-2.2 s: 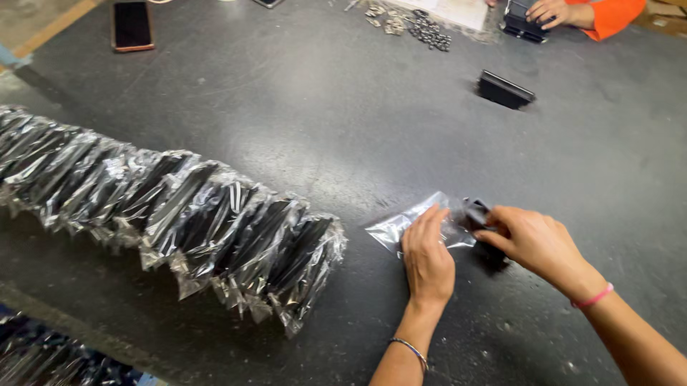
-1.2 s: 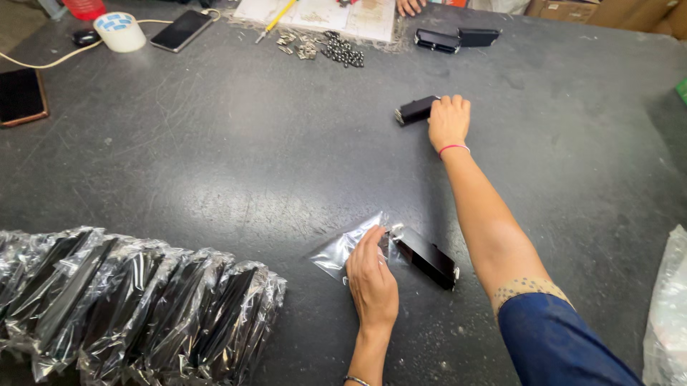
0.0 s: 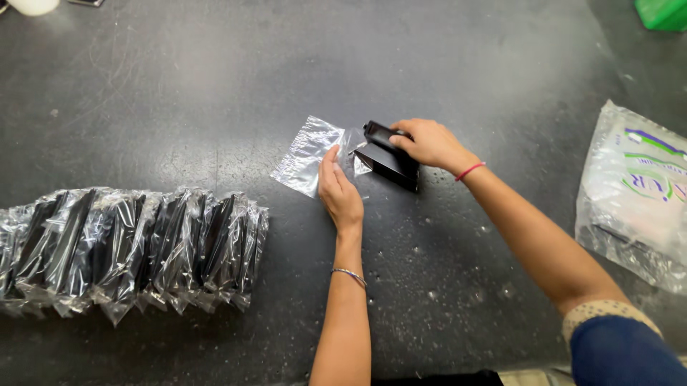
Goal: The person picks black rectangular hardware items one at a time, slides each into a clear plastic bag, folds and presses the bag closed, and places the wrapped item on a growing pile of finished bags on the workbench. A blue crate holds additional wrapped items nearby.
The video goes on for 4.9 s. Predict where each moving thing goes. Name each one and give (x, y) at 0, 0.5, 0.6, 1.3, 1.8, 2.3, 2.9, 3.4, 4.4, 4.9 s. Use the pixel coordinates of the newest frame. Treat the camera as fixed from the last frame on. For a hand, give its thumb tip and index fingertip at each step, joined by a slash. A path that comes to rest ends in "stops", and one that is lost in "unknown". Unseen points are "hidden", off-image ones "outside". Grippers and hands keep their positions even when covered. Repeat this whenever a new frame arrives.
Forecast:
black rectangular hardware item: (386, 167) (380, 166) (380, 163) (472, 227) (514, 261) (515, 265) (510, 260) (502, 298) (469, 364) (440, 326)
black rectangular hardware item: (389, 138) (387, 147) (389, 144) (483, 215) (520, 245) (522, 254) stops
clear plastic bag: (313, 157) (315, 158) (314, 158) (319, 160) (340, 213) (376, 280) (383, 304) (382, 301) (405, 309) (410, 336)
left hand: (333, 163)/(336, 145) (332, 164)/(335, 146) (331, 163)/(334, 146) (335, 162)/(338, 144) (351, 228)/(358, 211) (394, 295)/(405, 274) (403, 327)/(417, 300) (404, 324)/(413, 297) (428, 334)/(436, 310) (479, 358)/(470, 322)
right hand: (394, 139)/(394, 127) (382, 182)/(390, 135) (382, 178)/(390, 142) (485, 233)/(487, 221) (548, 285)/(554, 272) (563, 305)/(568, 295) (504, 295)/(516, 276) (506, 328)/(512, 316) (495, 347)/(484, 343) (485, 358)/(460, 337)

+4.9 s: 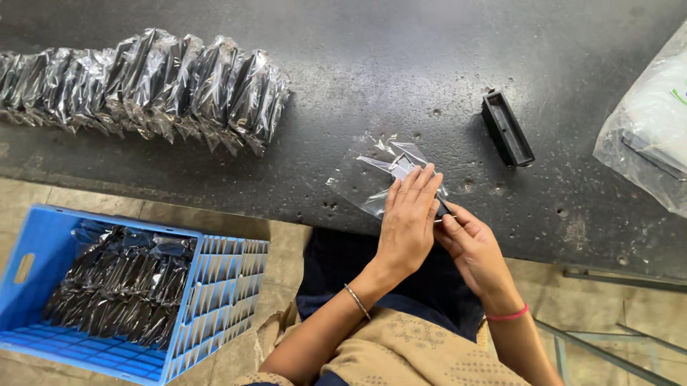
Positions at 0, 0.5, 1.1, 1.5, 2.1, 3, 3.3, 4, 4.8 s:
black rectangular hardware item: (413, 182) (399, 175) (387, 182) (384, 181) (382, 184) (395, 211) (408, 220) (407, 221) (403, 206)
clear plastic bag: (381, 177) (376, 178) (378, 182) (374, 182) (379, 180) (406, 207) (416, 212) (412, 209) (406, 203)
left hand: (435, 202)/(437, 175) (426, 207)/(428, 174) (435, 215)/(439, 183) (438, 212)/(440, 181) (444, 198)/(449, 170) (364, 175)/(362, 157) (423, 195)/(408, 152) (430, 182)/(413, 165) (421, 148)/(407, 160)
right hand: (448, 217)/(433, 203) (436, 199)/(426, 187) (418, 210)/(414, 194) (417, 213)/(415, 203) (412, 239)/(422, 195) (438, 229)/(442, 217) (472, 211)/(470, 202) (500, 196)/(501, 190) (503, 195)/(505, 190)

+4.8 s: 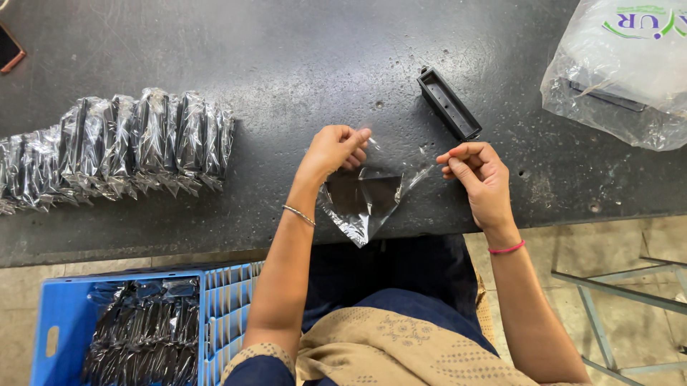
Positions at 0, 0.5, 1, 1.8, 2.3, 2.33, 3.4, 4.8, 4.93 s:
black rectangular hardware item: (363, 194) (362, 196) (359, 190) (364, 176) (363, 194) (363, 195) (375, 188) (357, 182) (355, 182)
clear plastic bag: (367, 191) (370, 191) (361, 180) (363, 166) (361, 185) (361, 186) (376, 179) (363, 178) (359, 178)
left hand: (369, 133)/(361, 148) (385, 168)/(372, 160) (354, 146)/(347, 148) (295, 158)/(267, 133) (354, 177)/(347, 172) (353, 176)/(345, 171) (368, 182)/(359, 163) (361, 178)/(346, 163) (361, 182)/(347, 166)
right hand: (454, 160)/(454, 154) (452, 158)/(452, 153) (430, 166)/(432, 155) (389, 165)/(383, 150) (387, 179)/(379, 160) (386, 180)/(379, 160) (387, 183)/(378, 165) (378, 181)/(379, 159) (373, 179)/(372, 157)

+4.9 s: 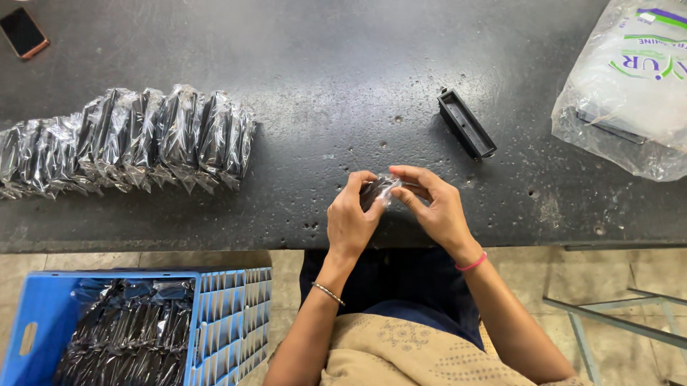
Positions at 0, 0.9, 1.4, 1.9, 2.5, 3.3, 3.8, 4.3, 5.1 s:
left hand: (383, 194)/(371, 177) (383, 195)/(365, 176) (377, 196)/(384, 174) (376, 200)/(381, 183) (382, 197)/(382, 182) (375, 198)/(381, 180) stops
right hand: (397, 191)/(396, 170) (394, 187)/(383, 166) (393, 184)/(384, 167) (392, 184)/(385, 175) (389, 190)/(380, 178) stops

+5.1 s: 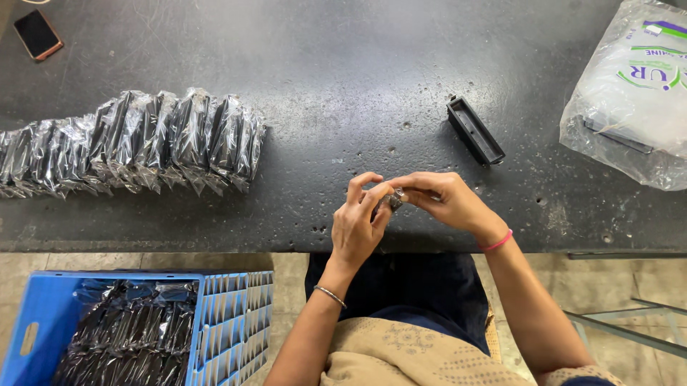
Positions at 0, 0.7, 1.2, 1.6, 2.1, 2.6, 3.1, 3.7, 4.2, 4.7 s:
black rectangular hardware item: (392, 200) (389, 198) (388, 198) (382, 197) (379, 196) (391, 201) (359, 174) (341, 172) (272, 129) (272, 133)
clear plastic bag: (394, 198) (390, 197) (389, 197) (384, 194) (380, 193) (392, 198) (360, 171) (343, 170) (274, 127) (273, 130)
left hand: (387, 203)/(389, 186) (383, 200)/(387, 183) (385, 200)/(386, 182) (384, 197)/(372, 183) (386, 195)/(368, 186) (400, 212)/(383, 178) (368, 180)/(344, 150) (345, 190)/(321, 159) (279, 143)/(270, 124) (287, 155)/(283, 137)
right hand: (402, 200)/(391, 183) (397, 195)/(390, 177) (402, 196)/(388, 178) (405, 196)/(379, 177) (391, 198)/(381, 176) (401, 202)/(393, 178) (439, 193)/(438, 173) stops

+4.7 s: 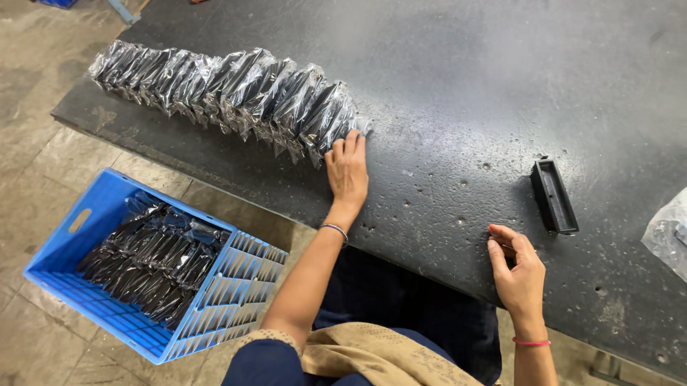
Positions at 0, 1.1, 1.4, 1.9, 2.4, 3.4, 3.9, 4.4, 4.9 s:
black rectangular hardware item: (355, 131) (345, 149) stops
clear plastic bag: (357, 129) (344, 150) stops
clear plastic bag: hidden hidden hidden hidden hidden outside (652, 289) (581, 272) (530, 266)
left hand: (359, 154)/(362, 137) (414, 209)/(415, 194) (415, 210)/(415, 198) (414, 209)/(414, 199) (413, 209)/(414, 198) (445, 230)/(448, 210) (573, 321)/(592, 297) (533, 277)/(531, 250) (496, 257)/(500, 239)
right hand: (490, 242)/(493, 226) (685, 280)/outside outside outside outside (677, 286)/(686, 296) (576, 288)/(585, 287) (583, 292)/(579, 290) (597, 303)/(628, 302)

